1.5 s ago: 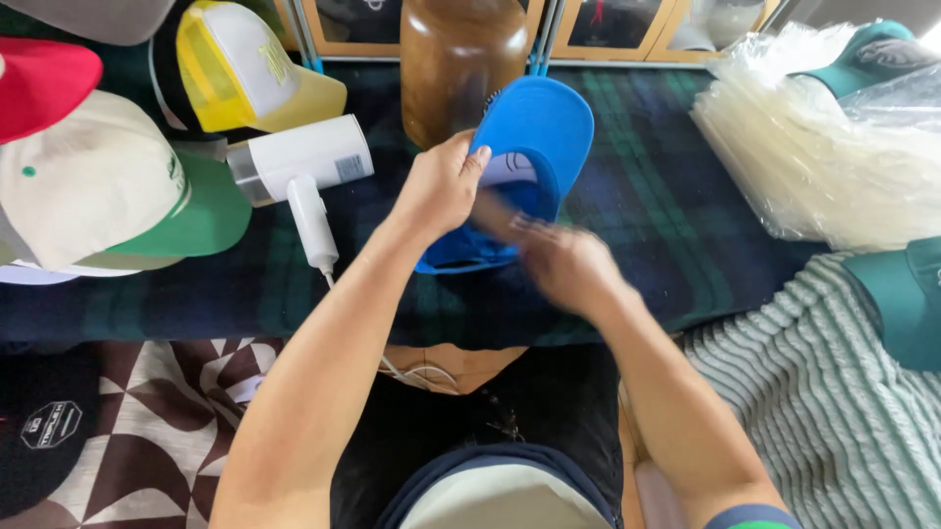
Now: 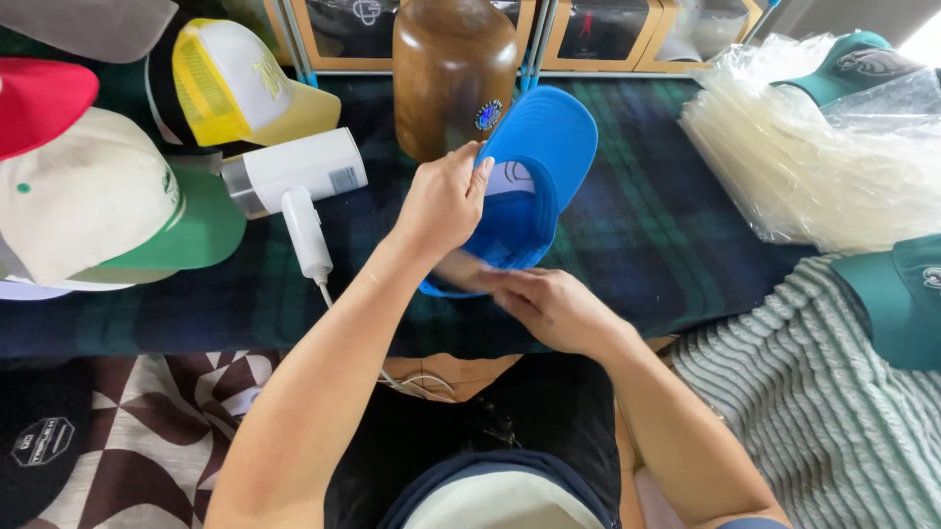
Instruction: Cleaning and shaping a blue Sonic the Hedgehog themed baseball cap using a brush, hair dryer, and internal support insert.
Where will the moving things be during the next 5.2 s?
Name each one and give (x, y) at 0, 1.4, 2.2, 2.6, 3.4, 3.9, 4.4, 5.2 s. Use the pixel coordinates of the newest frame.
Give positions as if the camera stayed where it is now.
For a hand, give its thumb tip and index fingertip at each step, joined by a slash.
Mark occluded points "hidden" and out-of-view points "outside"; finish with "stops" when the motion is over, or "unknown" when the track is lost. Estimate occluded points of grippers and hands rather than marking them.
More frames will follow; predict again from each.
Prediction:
blue baseball cap: (520, 191) (523, 193) (452, 160) (474, 182) (498, 194) (436, 180) (443, 201) (477, 254)
wooden brush: (473, 273) (503, 269) (534, 208) (531, 214) (495, 264) (516, 236) (531, 198) (485, 241)
left hand: (491, 161)/(489, 150) (493, 168)/(495, 149) (400, 187)/(397, 166) (422, 218)/(414, 189) (446, 212)/(443, 182) (381, 218)/(343, 198) (418, 287)/(342, 235) (432, 314)/(429, 315)
right hand: (499, 296)/(483, 286) (537, 303)/(524, 286) (566, 261)/(554, 229) (550, 247)/(547, 228) (540, 280)/(524, 272) (557, 287)/(548, 259) (550, 249)/(558, 212) (519, 268)/(509, 246)

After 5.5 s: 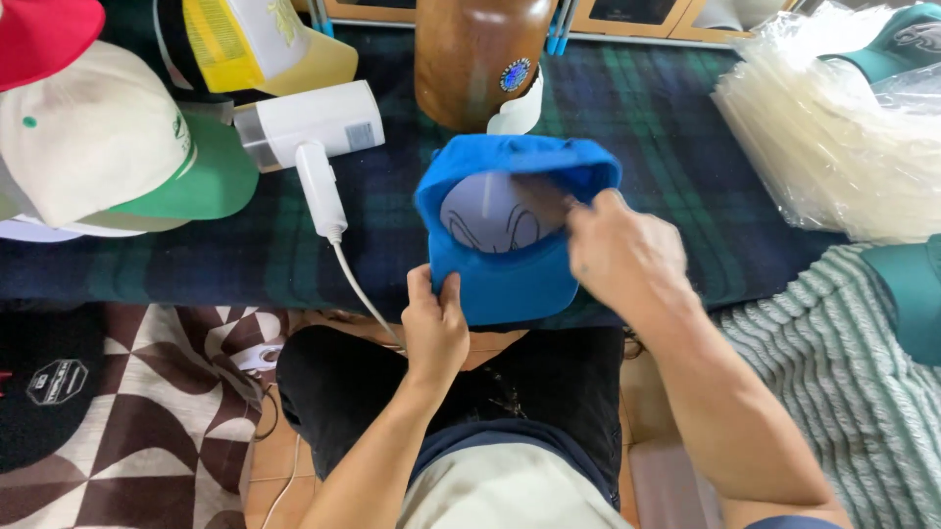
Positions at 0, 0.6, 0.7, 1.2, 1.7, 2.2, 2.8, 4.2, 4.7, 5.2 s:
blue baseball cap: (507, 223) (502, 223) (521, 224) (505, 213) (500, 217) (513, 216) (498, 206) (516, 171) (509, 164) (506, 157)
wooden brush: (547, 198) (531, 237) (573, 215) (505, 183) (508, 208) (543, 185) (498, 222) (500, 199) (563, 191) (543, 176)
left hand: (453, 281)/(449, 279) (451, 273)/(442, 267) (457, 272)/(448, 266) (468, 261)/(458, 254) (461, 264)/(451, 261) (462, 267)/(452, 265) (455, 249)/(442, 241) (486, 131)/(503, 122) (427, 133)/(382, 92) (439, 190)/(449, 174)
right hand: (542, 255)/(541, 254) (574, 243)/(567, 239) (604, 234)/(607, 239) (535, 220)/(541, 215) (535, 240)/(544, 236) (562, 206)/(561, 214) (532, 244)/(517, 234) (512, 236)/(512, 216) (582, 219)/(584, 207) (575, 226)/(570, 203)

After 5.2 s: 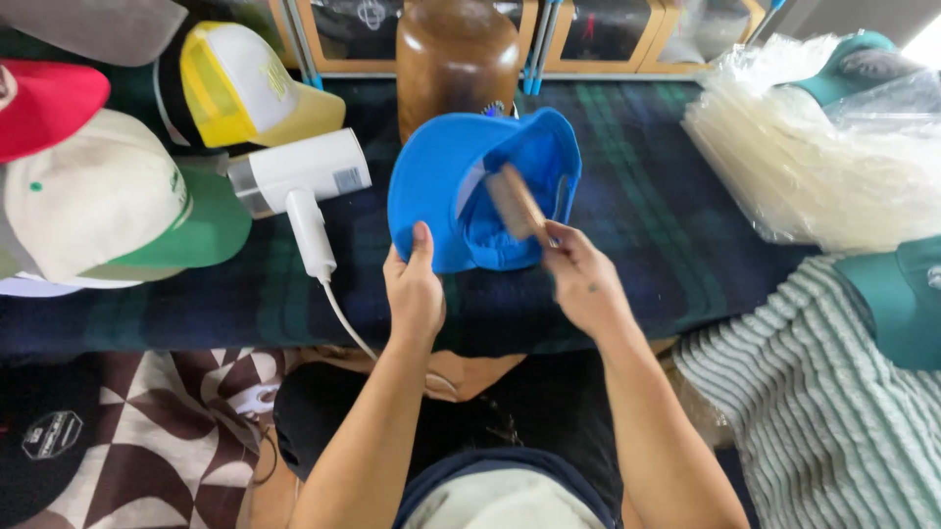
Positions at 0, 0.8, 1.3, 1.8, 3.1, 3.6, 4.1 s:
blue baseball cap: (482, 191) (470, 197) (452, 191) (479, 177) (546, 209) (524, 183) (524, 188)
wooden brush: (520, 206) (510, 214) (514, 251) (531, 196) (540, 243) (489, 267) (487, 282)
left hand: (421, 225)/(430, 210) (404, 221)/(410, 234) (383, 220)/(394, 243) (421, 182)/(420, 181) (545, 165)/(544, 157) (511, 132)/(501, 120) (515, 142)/(505, 128)
right hand: (555, 252)/(549, 230) (533, 262)/(523, 231) (544, 288)/(529, 262) (550, 248)/(540, 213) (551, 268)/(539, 252) (533, 289)/(521, 282) (533, 302)/(515, 289)

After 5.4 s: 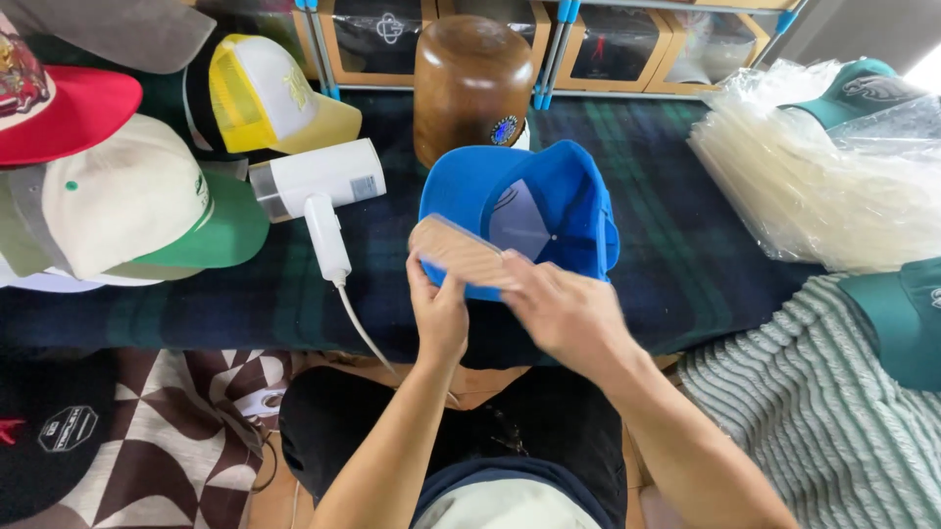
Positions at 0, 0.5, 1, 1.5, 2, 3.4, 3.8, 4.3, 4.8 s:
blue baseball cap: (518, 217) (517, 221) (505, 231) (507, 227) (519, 224) (530, 209) (519, 203) (480, 239) (484, 249)
wooden brush: (465, 256) (436, 253) (515, 157) (520, 232) (466, 234) (503, 217) (539, 202) (517, 216) (473, 266)
left hand: (460, 264)/(428, 239) (456, 268)/(434, 253) (462, 273)/(432, 256) (446, 267)/(406, 199) (419, 193)/(437, 200) (447, 264)/(441, 247) (449, 258)/(448, 237) (470, 304)/(459, 284) (453, 311)/(430, 299)
right hand: (511, 290)/(514, 278) (486, 282)/(482, 261) (537, 203)/(546, 176) (543, 276)/(552, 245) (508, 271)/(501, 248) (536, 265)/(529, 244) (569, 237)/(561, 227) (555, 252)/(541, 233) (499, 289)/(504, 285)

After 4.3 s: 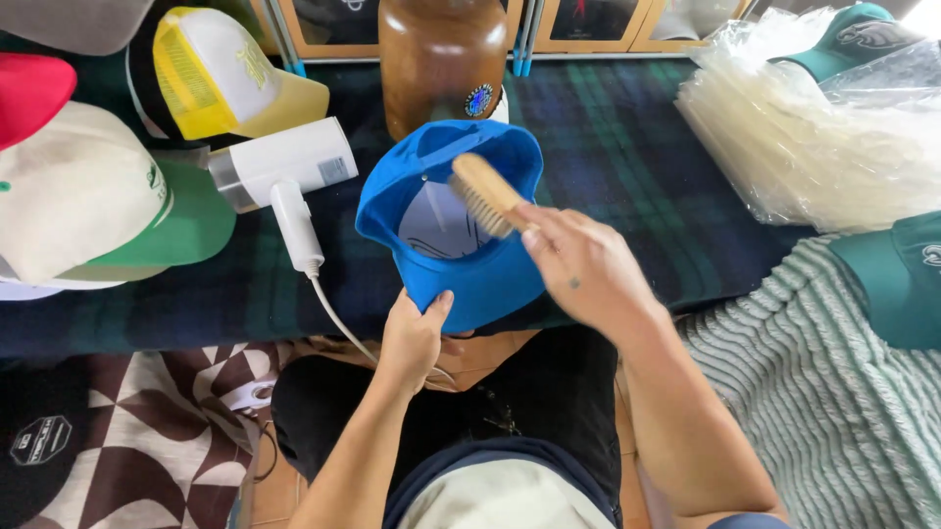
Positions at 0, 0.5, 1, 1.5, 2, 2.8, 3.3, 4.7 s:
blue baseball cap: (456, 220) (463, 230) (477, 235) (476, 230) (480, 226) (494, 233) (497, 198) (470, 181)
wooden brush: (491, 195) (449, 250) (514, 220) (437, 237) (505, 205) (529, 219) (486, 218) (499, 210)
left hand: (449, 290)/(437, 269) (433, 297)/(409, 285) (438, 297)/(415, 287) (438, 292)/(416, 281) (441, 288)/(419, 274) (457, 285)/(437, 277) (452, 190)/(452, 172) (403, 208)/(394, 212)
right hand: (532, 231)/(518, 211) (478, 273)/(483, 268) (536, 247)/(544, 248) (476, 259)/(459, 249) (545, 230)/(544, 233) (555, 248)/(556, 244) (512, 263)/(502, 235) (526, 257)/(513, 228)

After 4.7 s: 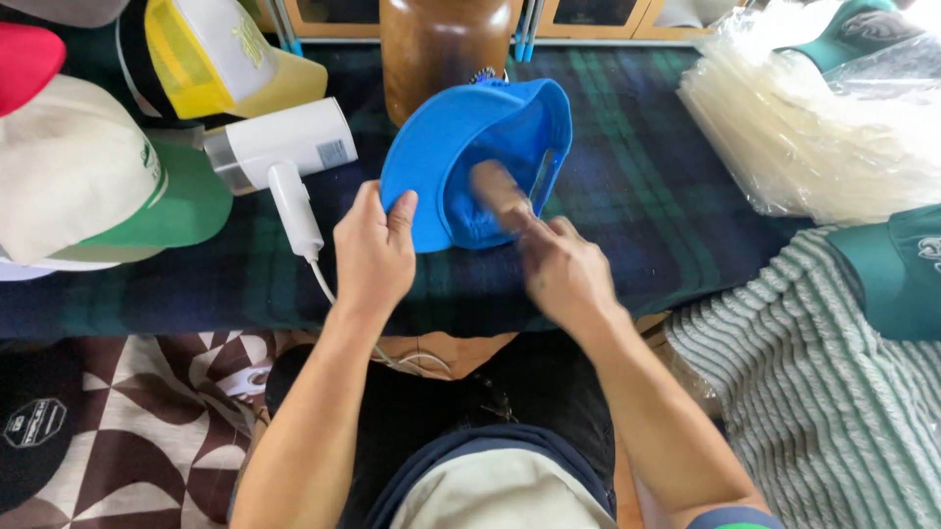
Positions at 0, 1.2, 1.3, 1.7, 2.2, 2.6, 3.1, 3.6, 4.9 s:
blue baseball cap: (475, 166) (472, 178) (474, 164) (493, 150) (527, 159) (524, 164) (538, 171) (535, 170) (512, 164)
wooden brush: (503, 197) (469, 217) (531, 177) (526, 206) (531, 169) (528, 176) (506, 227) (527, 200) (519, 173)
left hand: (407, 192)/(398, 196) (415, 197)/(397, 197) (405, 169)/(387, 165) (515, 63)/(494, 57) (519, 119)/(510, 132) (510, 124)/(510, 111) (534, 126)/(533, 114) (532, 139)/(530, 125) (493, 135)/(495, 123)
right hand: (529, 245)/(516, 216) (509, 248)/(489, 221) (554, 219)/(544, 183) (561, 261)/(552, 228) (561, 209)/(538, 176) (563, 224)/(547, 199) (548, 260)/(525, 240) (535, 223)/(530, 207) (549, 211)/(539, 193)

